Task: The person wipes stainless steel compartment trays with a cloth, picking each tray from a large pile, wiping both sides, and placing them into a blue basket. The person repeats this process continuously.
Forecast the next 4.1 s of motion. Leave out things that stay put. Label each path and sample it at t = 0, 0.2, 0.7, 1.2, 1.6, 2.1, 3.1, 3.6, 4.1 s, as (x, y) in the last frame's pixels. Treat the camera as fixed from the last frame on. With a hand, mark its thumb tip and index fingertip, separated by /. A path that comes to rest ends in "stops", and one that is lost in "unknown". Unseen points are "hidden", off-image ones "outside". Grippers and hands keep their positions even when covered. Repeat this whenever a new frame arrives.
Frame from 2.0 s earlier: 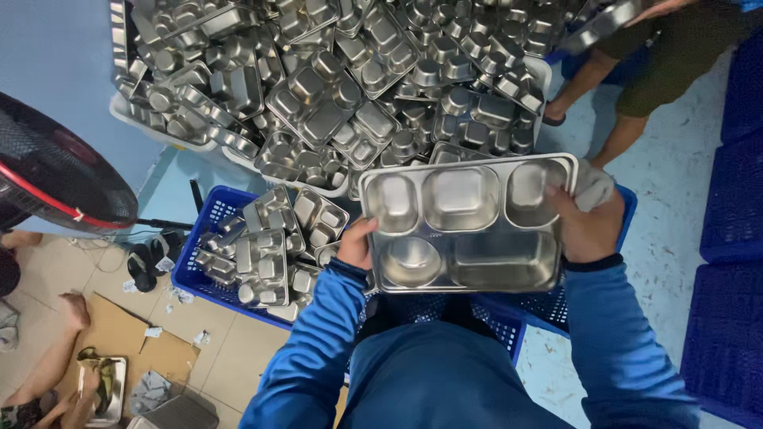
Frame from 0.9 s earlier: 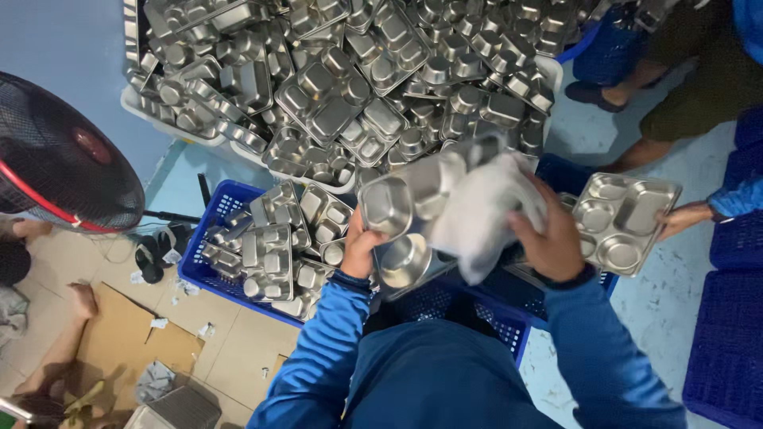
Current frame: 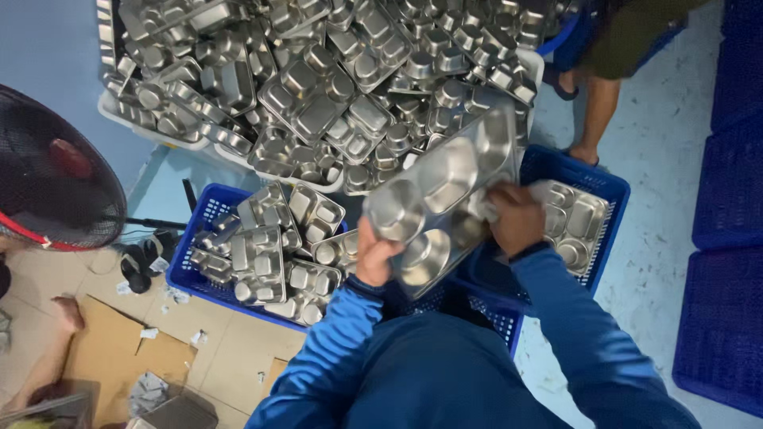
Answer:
light grey wiping cloth: (486, 205) (466, 222) (437, 232) (400, 287) (409, 237) (473, 228) (490, 180) (436, 237) (503, 252)
stainless steel compartment tray: (444, 200) (443, 195) (412, 182) (433, 172) (454, 218) (409, 159) (428, 209) (436, 232) (440, 203)
left hand: (395, 248)/(398, 199) (386, 239)/(395, 183) (361, 224)/(364, 183) (372, 218)/(370, 185) (394, 222)/(405, 193) (330, 203)/(347, 186) (355, 227)/(370, 198) (392, 228)/(402, 202) (384, 216)/(398, 206)
right hand: (481, 216)/(474, 201) (465, 225)/(461, 221) (438, 278)/(427, 237) (410, 268)/(404, 249) (400, 264)/(402, 216) (471, 246)/(485, 201) (490, 202)/(490, 172) (442, 229)/(435, 204) (525, 251)/(511, 242)

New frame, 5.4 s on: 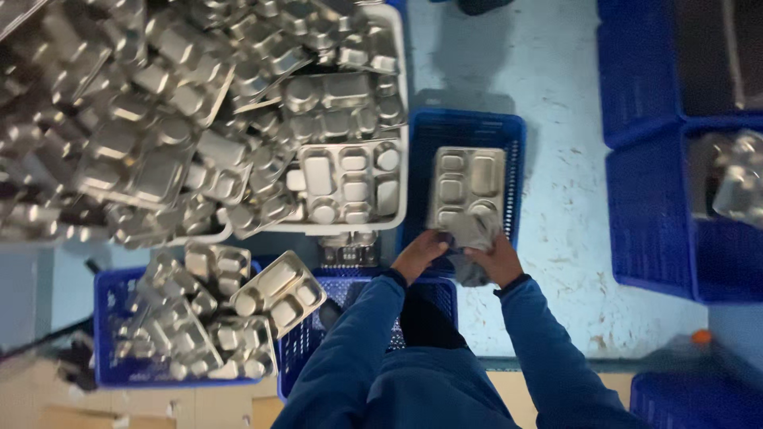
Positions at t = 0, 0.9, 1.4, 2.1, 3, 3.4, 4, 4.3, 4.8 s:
light grey wiping cloth: (472, 242) (385, 226) (385, 246) (333, 255) (351, 261) (383, 245) (351, 220) (285, 287) (277, 322)
stainless steel compartment tray: (280, 294) (280, 294) (280, 294) (280, 294) (289, 265) (306, 266) (297, 268) (306, 257) (210, 287)
left hand: (444, 248)/(441, 231) (401, 246)/(378, 215) (356, 238)/(372, 233) (349, 291)/(326, 276) (289, 287)/(263, 278) (274, 271)/(281, 266) (282, 285)/(311, 265) (287, 287)/(319, 250) (227, 284)/(238, 203)
right hand: (469, 252)/(484, 222) (390, 216)/(375, 203) (377, 248)/(380, 243) (356, 263)/(351, 259) (346, 234)/(351, 238) (376, 217)/(384, 223) (355, 226)/(348, 181) (294, 319)/(277, 259) (304, 333)/(278, 312)

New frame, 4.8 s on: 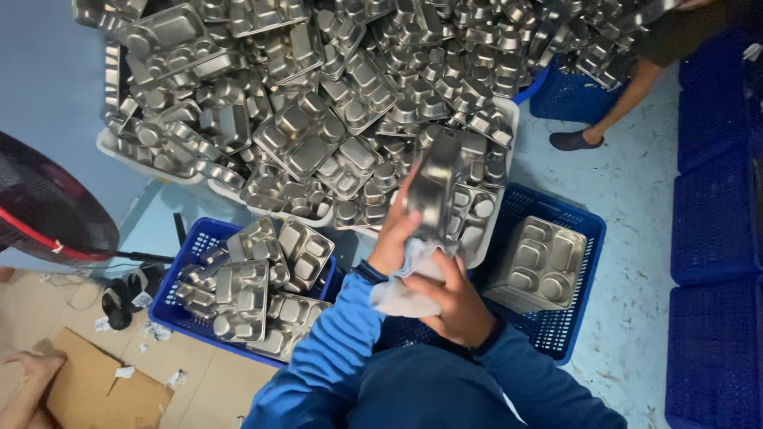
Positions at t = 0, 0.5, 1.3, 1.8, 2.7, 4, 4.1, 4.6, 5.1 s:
light grey wiping cloth: (409, 282) (457, 230) (469, 237) (501, 202) (518, 196) (400, 264) (403, 267) (444, 243) (456, 254)
stainless steel compartment tray: (434, 197) (410, 212) (423, 228) (445, 265) (437, 251) (396, 180) (392, 174) (397, 195) (431, 217)
left hand: (417, 214)/(422, 166) (366, 229)/(391, 205) (384, 248)/(407, 228) (431, 358)/(476, 286) (391, 247)/(407, 219) (375, 194)/(355, 166) (378, 198)/(355, 165) (354, 227)/(356, 179) (381, 240)/(389, 194)
right hand: (422, 305)/(422, 267) (438, 271)/(436, 238) (483, 222)/(481, 203) (527, 178)/(494, 169) (466, 227)/(482, 194) (418, 269)/(401, 241) (409, 278)/(395, 252) (449, 252)/(438, 238) (465, 241)/(449, 223)

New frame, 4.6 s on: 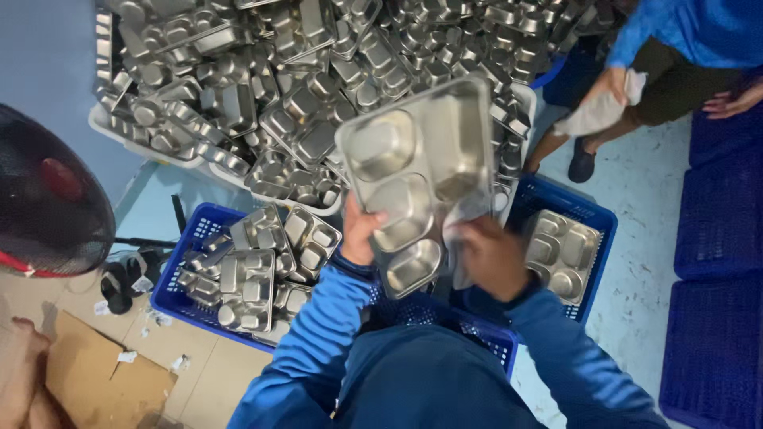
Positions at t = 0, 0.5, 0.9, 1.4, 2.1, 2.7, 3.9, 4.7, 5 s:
light grey wiping cloth: (466, 236) (477, 248) (527, 334) (546, 375) (536, 331) (533, 292) (487, 243) (445, 252) (431, 261)
stainless steel compartment tray: (420, 185) (450, 209) (465, 244) (523, 310) (566, 242) (549, 240) (547, 227) hidden hidden
left hand: (378, 218)/(380, 167) (401, 231)/(410, 183) (422, 222)/(433, 219) (481, 321)/(487, 311) (491, 301)/(480, 282) (505, 305)/(495, 289) (480, 241)/(481, 234) (435, 246)/(431, 233) (402, 231)/(393, 213)
right hand: (470, 245)/(460, 231) (486, 234)/(470, 215) (540, 308)/(533, 288) (562, 349)/(555, 346) (541, 317)/(545, 310) (535, 285)/(545, 274) (508, 247)/(510, 237) (456, 274)/(467, 229) (460, 261)/(461, 242)

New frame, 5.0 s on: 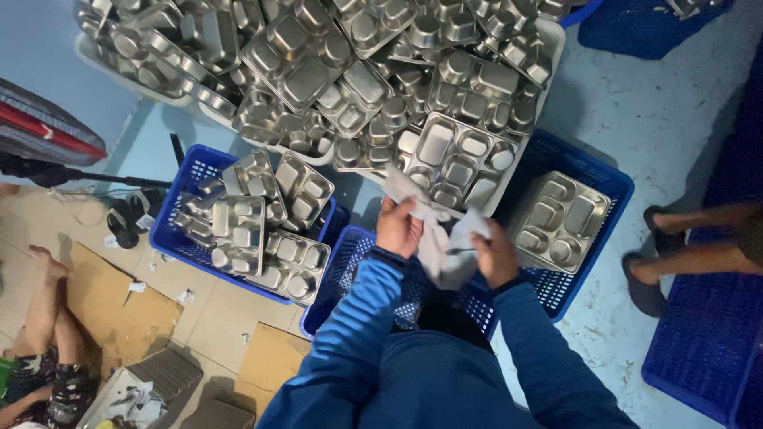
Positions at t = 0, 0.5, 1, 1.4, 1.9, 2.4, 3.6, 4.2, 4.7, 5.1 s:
light grey wiping cloth: (441, 236) (436, 223) (429, 228) (446, 204) (451, 220) (460, 207) (412, 226) (376, 243) (367, 236) (351, 230)
stainless steel compartment tray: (237, 236) (237, 236) (237, 236) (237, 236) (237, 236) (237, 236) (237, 236) (237, 236) (267, 207) (278, 197)
left hand: (412, 202)/(404, 180) (374, 217)/(371, 212) (367, 199)/(367, 202) (351, 169)/(353, 173) (376, 214)/(370, 200) (397, 199)/(391, 196) (423, 242)/(408, 221) (357, 254)/(339, 252) (314, 231)/(277, 224) (321, 218)/(295, 208)
right hand: (474, 237)/(477, 217) (478, 227)/(501, 200) (492, 235)/(498, 233) (542, 208)/(547, 215) (533, 216)/(538, 208) (524, 195)/(529, 195) (422, 227)/(412, 227) (376, 244)/(375, 248) (375, 251)/(367, 245) (349, 241)/(347, 236)

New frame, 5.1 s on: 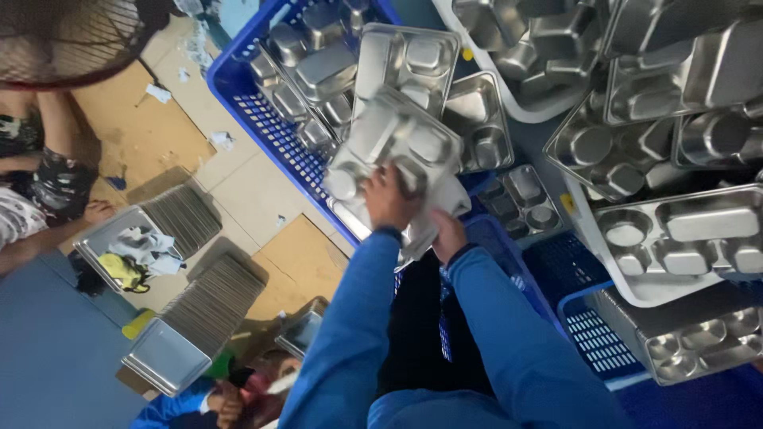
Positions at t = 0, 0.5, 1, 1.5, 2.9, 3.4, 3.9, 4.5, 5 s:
light grey wiping cloth: (441, 212) (509, 270) (557, 293) outside outside outside outside outside outside
stainless steel compartment tray: (391, 161) (517, 219) (704, 396) hidden hidden hidden hidden hidden hidden
left hand: (423, 198)/(391, 163) (382, 210)/(405, 196) (513, 294)/(522, 315) outside outside outside outside outside outside
right hand: (432, 226)/(432, 215) (553, 237)/(530, 220) (537, 321)/(543, 297) outside outside outside outside outside outside

